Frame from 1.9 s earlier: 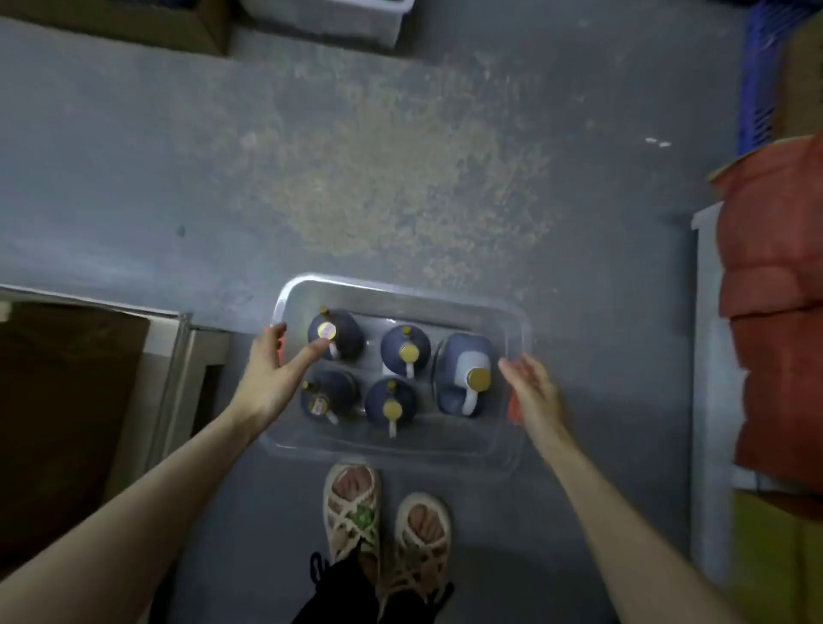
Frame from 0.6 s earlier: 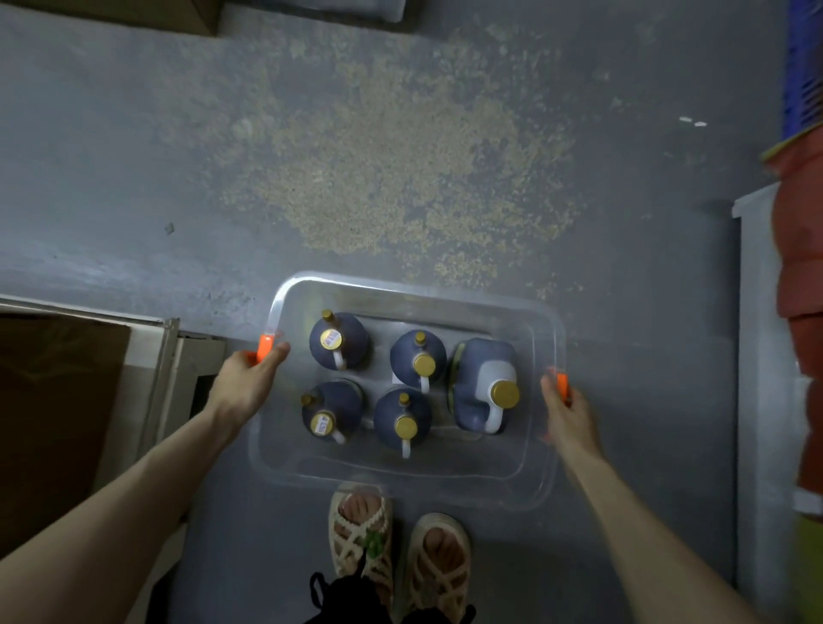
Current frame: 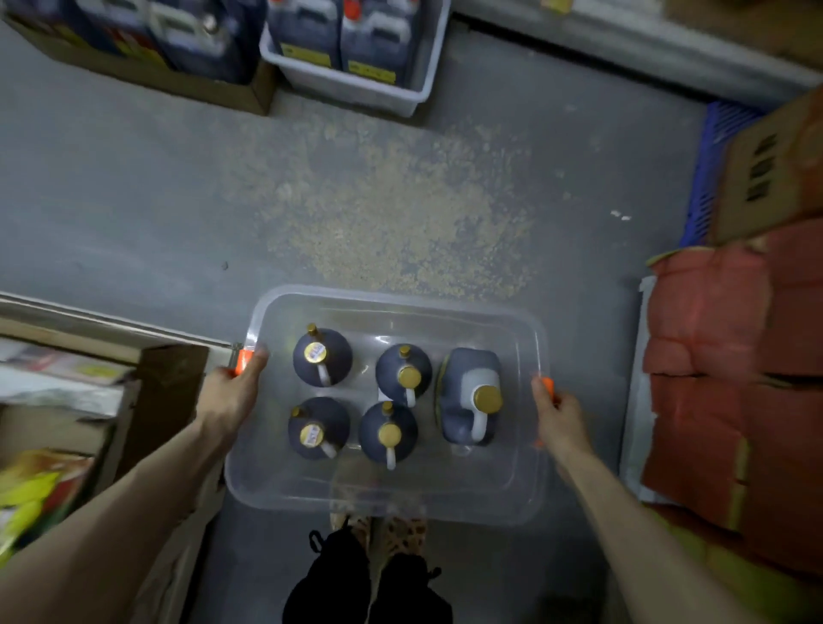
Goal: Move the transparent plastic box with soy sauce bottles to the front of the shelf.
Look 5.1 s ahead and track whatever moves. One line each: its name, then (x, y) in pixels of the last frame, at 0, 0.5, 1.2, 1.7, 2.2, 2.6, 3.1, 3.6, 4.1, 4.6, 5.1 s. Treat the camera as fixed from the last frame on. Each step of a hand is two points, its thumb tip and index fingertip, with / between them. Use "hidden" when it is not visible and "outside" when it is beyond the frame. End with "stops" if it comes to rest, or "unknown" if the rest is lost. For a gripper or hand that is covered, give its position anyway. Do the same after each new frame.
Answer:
transparent plastic box with orange handles: (390, 405) (318, 101) outside outside outside outside outside outside outside outside outside
soy sauce bottle with gold cap and red-yellow label: (388, 432) (333, 152) outside outside outside outside outside outside outside outside outside
soy sauce bottle with gold cap and red-yellow label: (404, 372) (332, 44) outside outside outside outside outside outside outside outside outside
left hand: (266, 343)/(261, 381) outside unknown
right hand: (532, 375)/(528, 400) outside outside outside outside outside outside outside outside outside outside

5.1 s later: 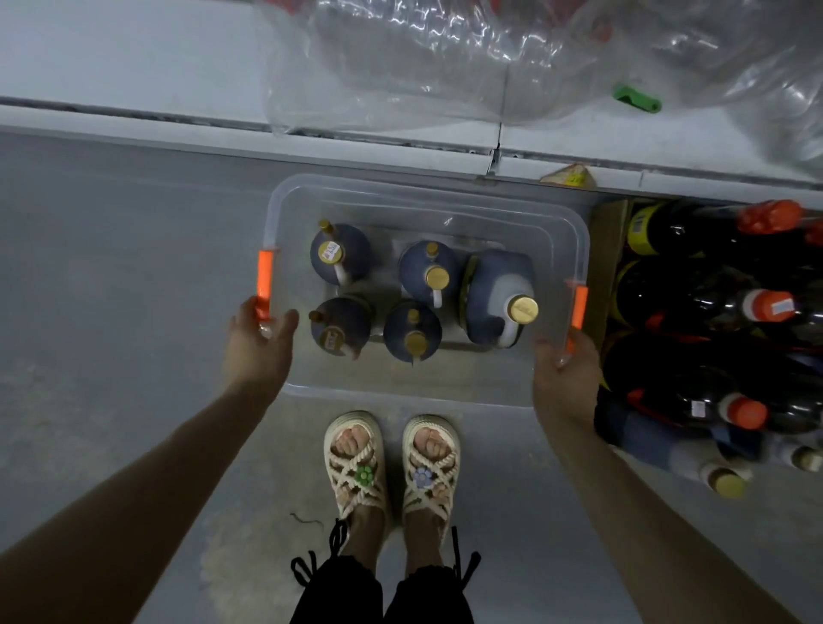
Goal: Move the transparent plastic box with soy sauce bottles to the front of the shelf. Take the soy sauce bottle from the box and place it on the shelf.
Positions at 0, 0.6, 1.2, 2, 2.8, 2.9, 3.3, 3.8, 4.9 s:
left hand: (292, 307)/(273, 301) (345, 359)/(344, 357) (326, 354)/(326, 355) unknown
right hand: (540, 327)/(552, 326) (399, 343)/(428, 324) (412, 334)/(431, 321) unknown

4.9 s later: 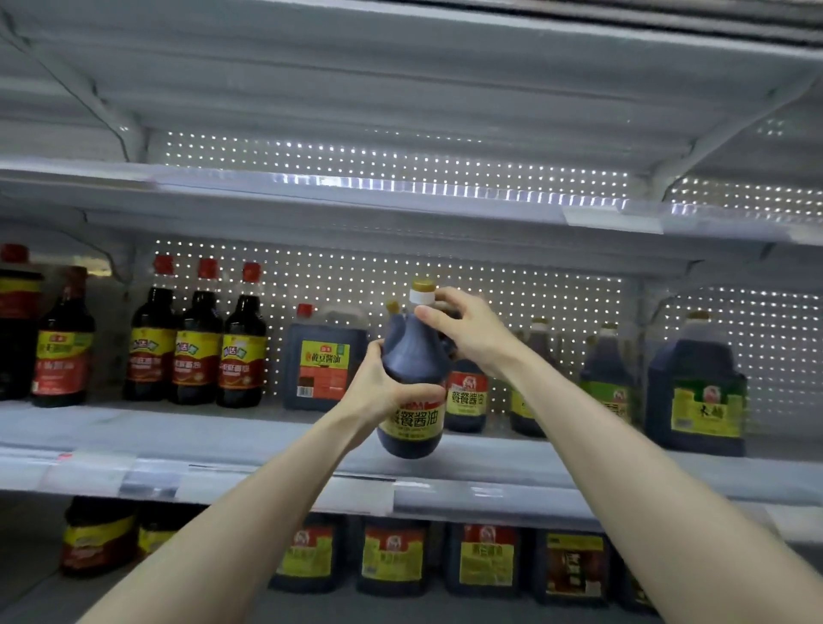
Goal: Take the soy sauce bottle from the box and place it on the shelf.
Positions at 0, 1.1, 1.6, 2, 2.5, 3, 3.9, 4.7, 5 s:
left hand: (443, 390)/(405, 344) (401, 391)/(385, 372) (396, 395)/(393, 384) (399, 396)/(396, 383) (397, 396)/(397, 383) (394, 396)/(388, 386) (391, 395)/(378, 382) (229, 461)/(225, 408) outside
right hand: (416, 305)/(412, 300) (429, 369)/(434, 357) (420, 383)/(422, 374) (424, 383)/(417, 379) (423, 382)/(422, 377) (425, 383)/(413, 384) (428, 377)/(423, 373) (322, 432)/(343, 408) (71, 523)/(142, 472)

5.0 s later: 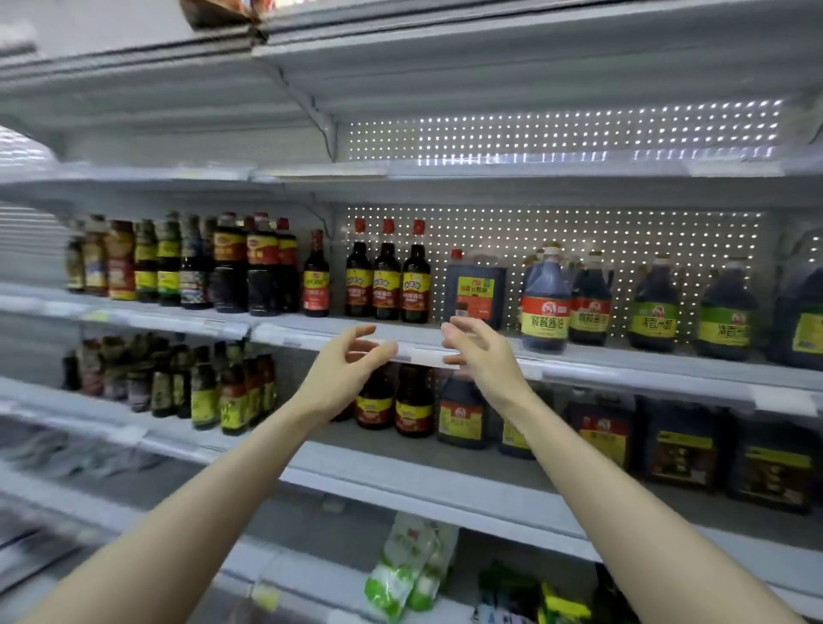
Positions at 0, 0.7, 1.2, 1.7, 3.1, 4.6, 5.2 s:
soy sauce bottle with gold cap and red-yellow label: hidden hidden hidden (115, 619) outside (112, 355) (165, 365)
left hand: (393, 337)/(378, 320) (81, 360)/(90, 348) (124, 424)/(130, 416) (151, 537)/(157, 534) outside (189, 396)/(217, 365) (256, 406)/(291, 359)
right hand: (442, 322)/(443, 316) (136, 351)/(158, 345) (159, 421)/(175, 420) (173, 544)/(181, 548) outside (194, 316)/(179, 340) (244, 326)/(284, 315)

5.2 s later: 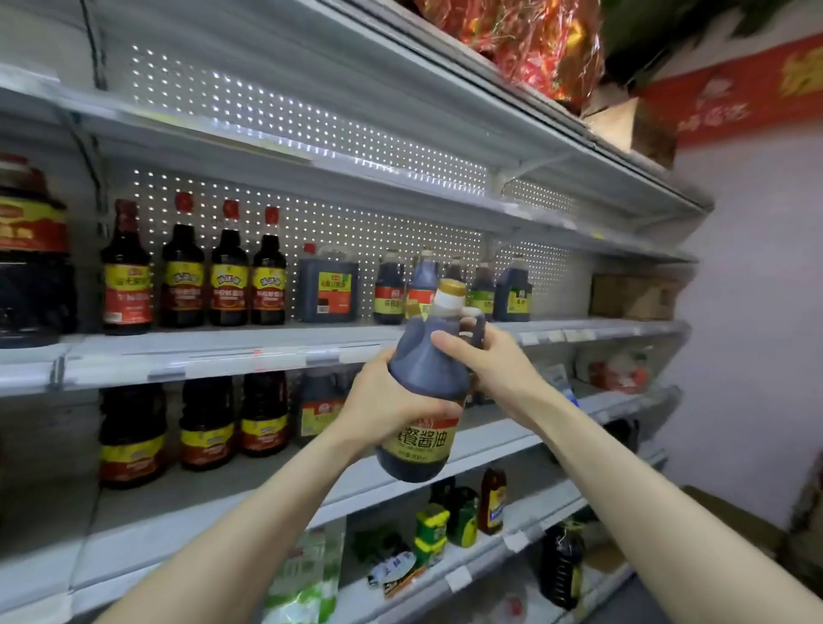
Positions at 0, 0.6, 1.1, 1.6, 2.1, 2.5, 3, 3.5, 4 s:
soy sauce bottle with gold cap and red-yellow label: (427, 389) (573, 347) (546, 316) (525, 282) (509, 285) (490, 289) (487, 290) stops
left hand: (458, 408)/(429, 361) (579, 363)/(558, 332) (551, 330)/(522, 308) (518, 292)/(493, 274) (507, 292)/(475, 279) (489, 291)/(465, 283) (476, 298)/(460, 287) (475, 302)/(461, 296) (473, 304)/(462, 298)
right hand: (431, 332)/(429, 318) (568, 307)/(552, 310) (539, 291)/(523, 293) (516, 260)/(495, 260) (497, 263)/(474, 268) (475, 264)/(464, 273) (481, 290)/(471, 288) stops

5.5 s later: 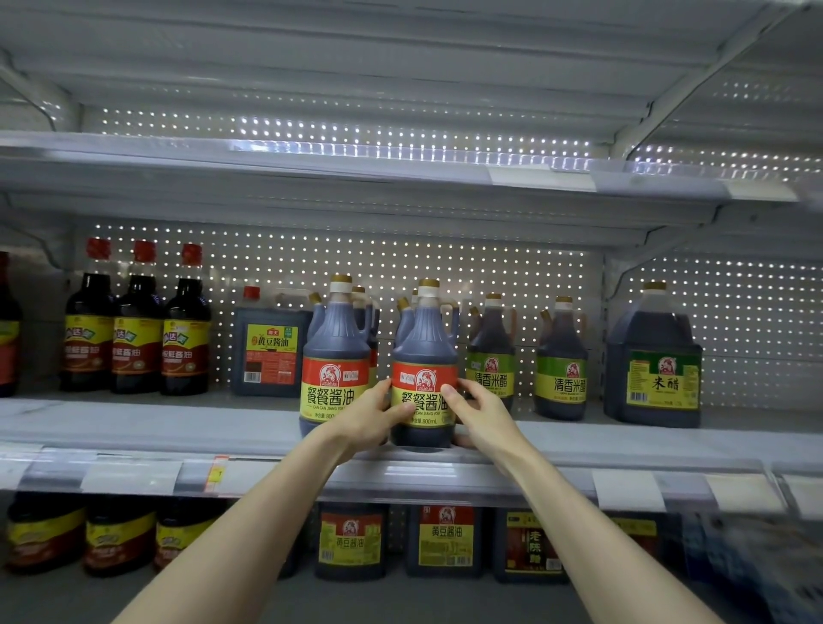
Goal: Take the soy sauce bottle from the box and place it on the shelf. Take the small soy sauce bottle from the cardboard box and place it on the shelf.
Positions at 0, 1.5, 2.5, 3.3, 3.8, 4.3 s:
left hand: (413, 401)/(412, 384) (401, 417)/(392, 390) outside outside outside outside
right hand: (443, 383)/(445, 373) (455, 395)/(469, 376) outside outside outside outside

